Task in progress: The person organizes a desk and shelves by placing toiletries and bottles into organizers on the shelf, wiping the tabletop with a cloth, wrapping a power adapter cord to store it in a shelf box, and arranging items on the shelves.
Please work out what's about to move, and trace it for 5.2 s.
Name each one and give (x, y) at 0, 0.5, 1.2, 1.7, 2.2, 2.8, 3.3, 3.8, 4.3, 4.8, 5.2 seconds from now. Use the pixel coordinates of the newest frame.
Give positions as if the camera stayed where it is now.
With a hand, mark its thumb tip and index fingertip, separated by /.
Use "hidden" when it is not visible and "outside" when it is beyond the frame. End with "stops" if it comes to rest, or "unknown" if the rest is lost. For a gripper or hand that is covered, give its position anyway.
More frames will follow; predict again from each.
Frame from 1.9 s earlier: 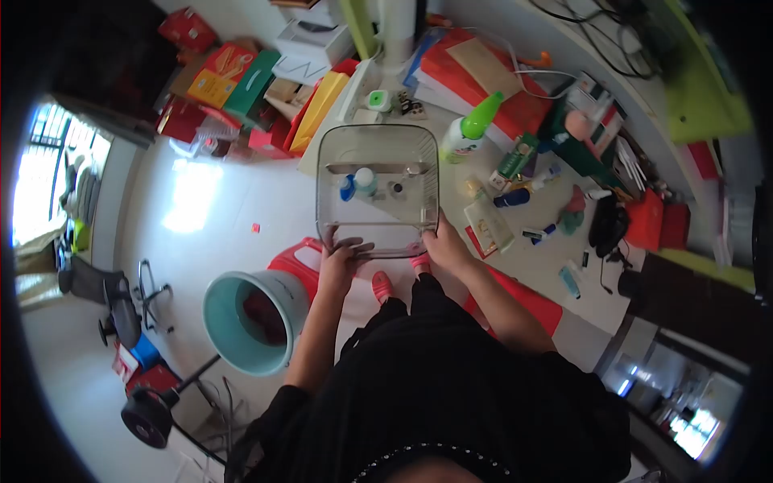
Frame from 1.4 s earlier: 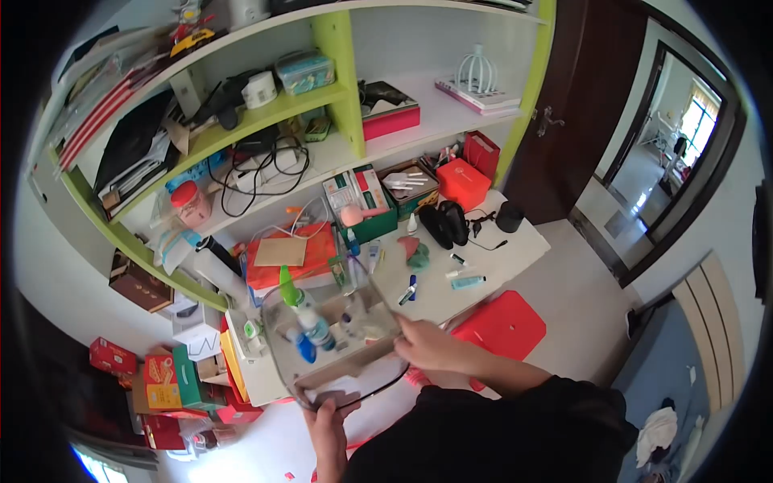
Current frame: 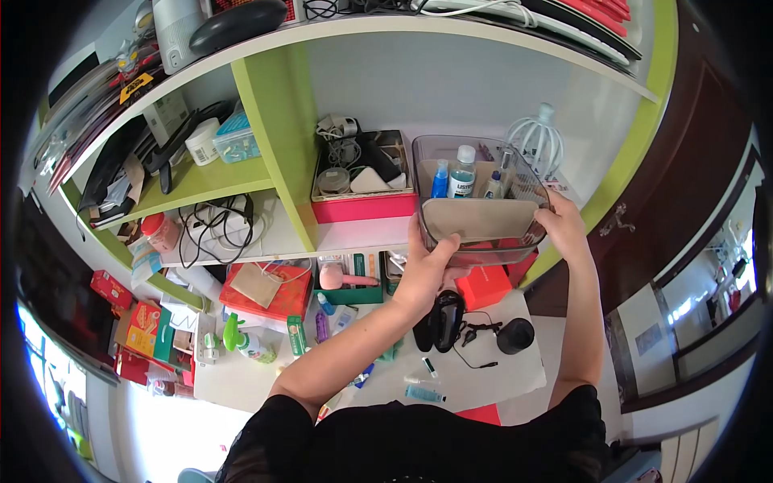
clear gray organizer bin: (478, 199) (474, 190) (474, 191) (463, 171) (461, 164) hidden hidden hidden hidden hidden (457, 173)
teal and orange tube: (424, 394) (424, 394) (424, 394) (424, 394) (424, 394) (424, 394) (424, 394) (424, 394) (420, 392) (418, 378) (391, 339)
small dark vial with white cap: (429, 367) (429, 367) (429, 367) (429, 367) (429, 367) (429, 367) (427, 361) hidden hidden hidden (412, 340)
small clear bottle: (417, 379) (417, 379) (417, 379) (417, 379) (417, 379) (417, 379) (417, 379) (415, 379) (417, 374) (419, 369) (399, 341)
slim blue stick: (365, 374) (365, 374) (365, 374) (365, 374) (365, 374) (365, 374) (365, 374) (365, 374) (369, 370) (360, 368) (370, 345)
left hand: (457, 234)/(437, 214) (455, 225)/(422, 207) (400, 248)/(387, 220) (375, 252)/(374, 231) (375, 252)/(377, 230) (333, 381)/(340, 371) (319, 440)/(322, 434) (345, 414)/(347, 405) (367, 380)/(359, 370) (357, 369)/(365, 369) (373, 347)/(380, 342)
right hand: (539, 213)/(531, 187) (534, 203)/(531, 187) (478, 252)/(484, 237) (474, 221)/(478, 214) (467, 209)/(474, 201) (506, 354)/(501, 345) (426, 364)/(433, 358) (424, 380)/(423, 371) (436, 396)/(440, 389) (417, 382)/(417, 376) (392, 343)/(388, 330)

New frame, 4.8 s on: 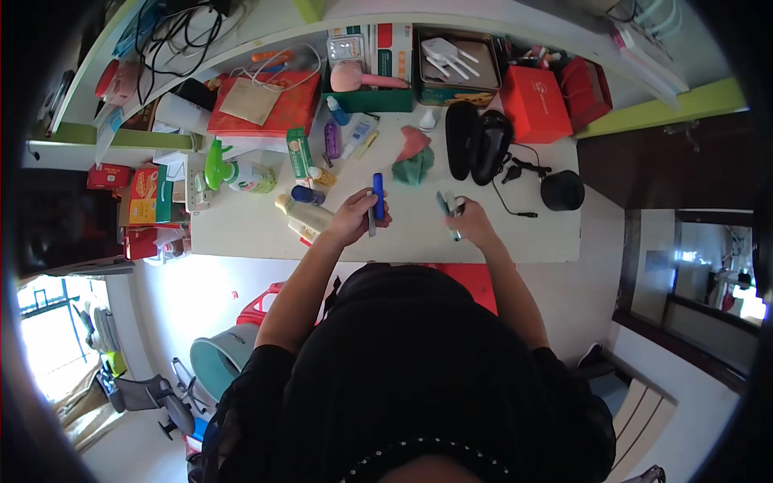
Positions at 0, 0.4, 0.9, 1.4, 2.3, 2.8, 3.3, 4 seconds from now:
teal and orange tube: (447, 214) (423, 158) (423, 143) (421, 161) outside outside outside outside
small dark vial with white cap: hidden (452, 163) (463, 162) (494, 136) hidden outside hidden hidden
small clear bottle: (452, 203) (440, 163) (455, 144) (466, 132) outside outside hidden hidden
slim blue stick: (378, 196) (395, 165) (390, 149) (390, 155) (353, 190) (356, 196) (352, 199) (342, 206)
small white and green tube: (371, 220) (382, 199) (376, 187) (374, 203) (337, 234) hidden hidden hidden
left hand: (374, 196)/(383, 197) (400, 168)/(411, 161) (397, 156)/(412, 142) (395, 173)/(404, 161) (353, 196)/(364, 189) (357, 202)/(368, 194) (353, 206)/(363, 196) (344, 210)/(354, 201)
right hand: (446, 220)/(447, 212) (430, 166)/(425, 146) (460, 137)/(450, 128) (444, 146)/(450, 140) outside outside outside outside

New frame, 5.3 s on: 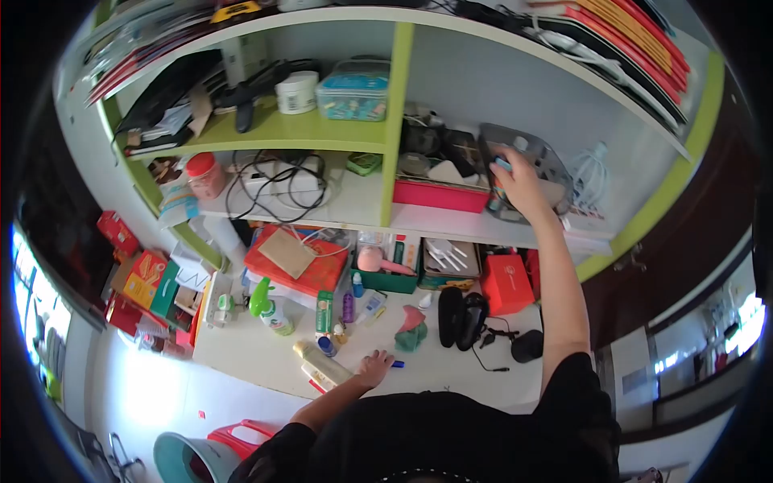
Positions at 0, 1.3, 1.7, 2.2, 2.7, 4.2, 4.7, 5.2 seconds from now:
small white and green tube: hidden (368, 370) (368, 370) (368, 370) (368, 370) (368, 370) (368, 370) (393, 355)
left hand: (386, 368)/(391, 358) (200, 304)/(284, 242) (189, 296)/(269, 234) (184, 294)/(254, 235) (176, 271)/(238, 221) (93, 320)/(126, 292) (155, 318)/(201, 296) (376, 371)/(379, 362)

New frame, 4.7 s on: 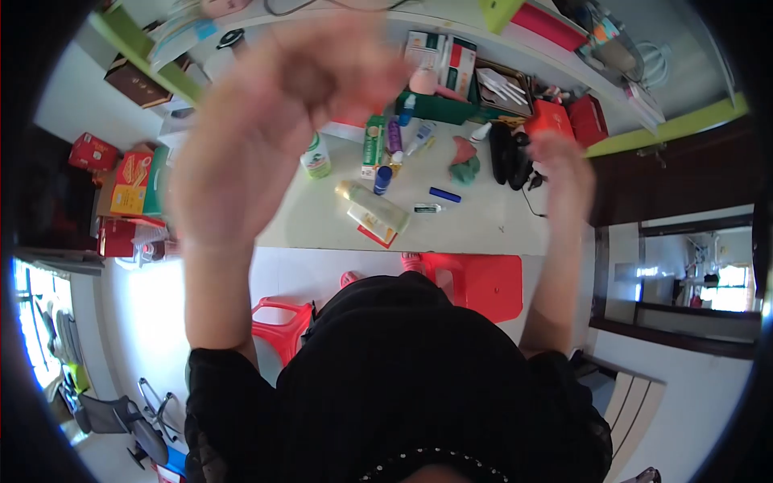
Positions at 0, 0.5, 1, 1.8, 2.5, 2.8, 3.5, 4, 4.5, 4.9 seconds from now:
slim blue stick: (444, 194) (443, 193) (521, 172) (605, 60) hidden hidden (607, 63) stops
small white and green tube: (428, 208) (462, 187) (501, 163) hidden hidden hidden hidden hidden hidden hidden
dark blue bottle: (382, 180) (382, 180) (382, 180) (382, 180) (382, 180) (454, 109) outside outside stops
small amber bottle: (396, 162) (396, 162) (396, 162) (396, 162) (396, 162) (396, 162) (391, 170) (393, 166) (636, 46) hidden
left hand: (220, 78)/(365, 21) (434, 208)/(436, 198) (510, 167)/(508, 164) (469, 210)/(467, 208) (364, 236)/(353, 229) (373, 202)/(365, 187) (399, 182)/(387, 170) (404, 173)/(389, 172) (633, 78)/(618, 38) (489, 200)/(488, 192)
right hand: (556, 149)/(544, 135) (455, 206)/(455, 197) (523, 175)/(518, 171) (620, 70)/(616, 64) (446, 187)/(439, 173) (395, 197)/(384, 185) outside outside (647, 58)/(646, 35) outside

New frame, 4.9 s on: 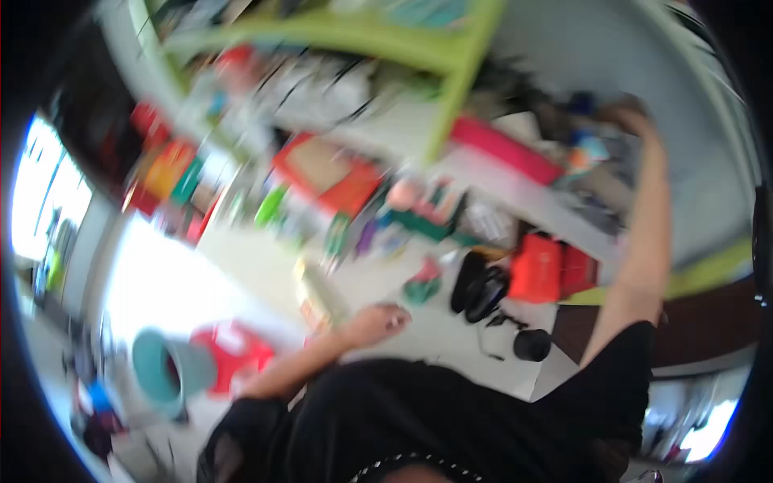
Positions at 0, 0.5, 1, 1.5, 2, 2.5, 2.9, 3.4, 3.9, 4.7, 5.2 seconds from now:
long green carton: (337, 239) (337, 239) (338, 238) (402, 287) (408, 317) stops
large pale yellow tube: (318, 292) (318, 292) (315, 289) (311, 289) (332, 284) (328, 308) (343, 320) (379, 317) (597, 230) (627, 134) hidden
white and orange tube: hidden (312, 304) (324, 304) (336, 304) (351, 304) (450, 293) (679, 140) (609, 121) stops
left hand: (402, 327)/(407, 319) (310, 301)/(294, 299) (317, 296)/(302, 291) (309, 293)/(309, 292) (331, 287)/(339, 279) (326, 325)/(333, 300) (332, 331)/(333, 312) (354, 323)/(350, 308) (592, 247)/(601, 203) (329, 329)/(330, 327) (309, 317)/(290, 310)
right hand: (606, 114)/(605, 115) (637, 109)/(632, 104) (326, 233)/(349, 226) (403, 284)/(410, 277) (358, 313)/(362, 306) (476, 321)/(481, 308) (690, 150)/(690, 141) (621, 116)/(615, 100) (586, 250)/(592, 221) (639, 132)/(640, 135) (525, 275)/(520, 273)

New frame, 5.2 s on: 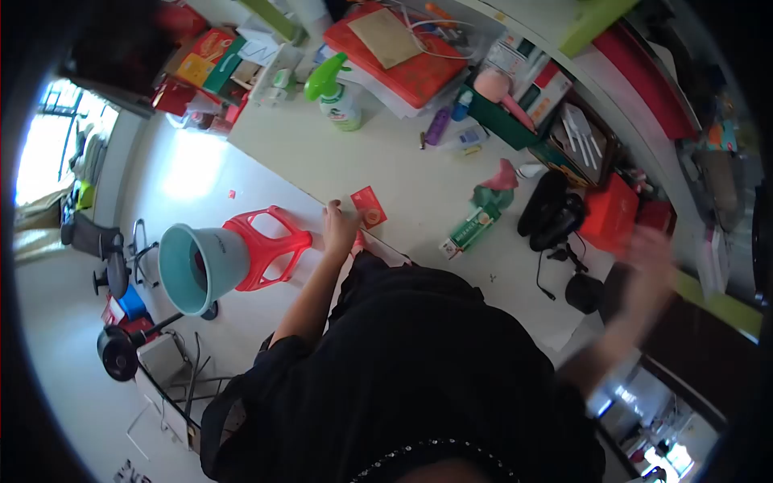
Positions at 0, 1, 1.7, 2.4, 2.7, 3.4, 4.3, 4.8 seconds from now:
white and blue tube: (465, 139) (469, 136) (479, 185) (580, 243) (733, 243) (725, 204) (723, 210) hidden
thin yellow stick: (470, 150) hidden hidden (602, 238) (749, 244) hidden (747, 199) hidden
purple spray bottle: (437, 126) (437, 126) (438, 120) (409, 152) (424, 171) (414, 195) stops
left hand: (358, 213)/(336, 203) (364, 190)/(356, 177) (432, 140)/(421, 126) (402, 176)/(402, 166) (418, 204)/(418, 188) (411, 228)/(409, 214) stops
right hand: (630, 235)/(626, 230) (456, 156)/(460, 140) (478, 179)/(485, 177) (630, 256)/(625, 252) unknown

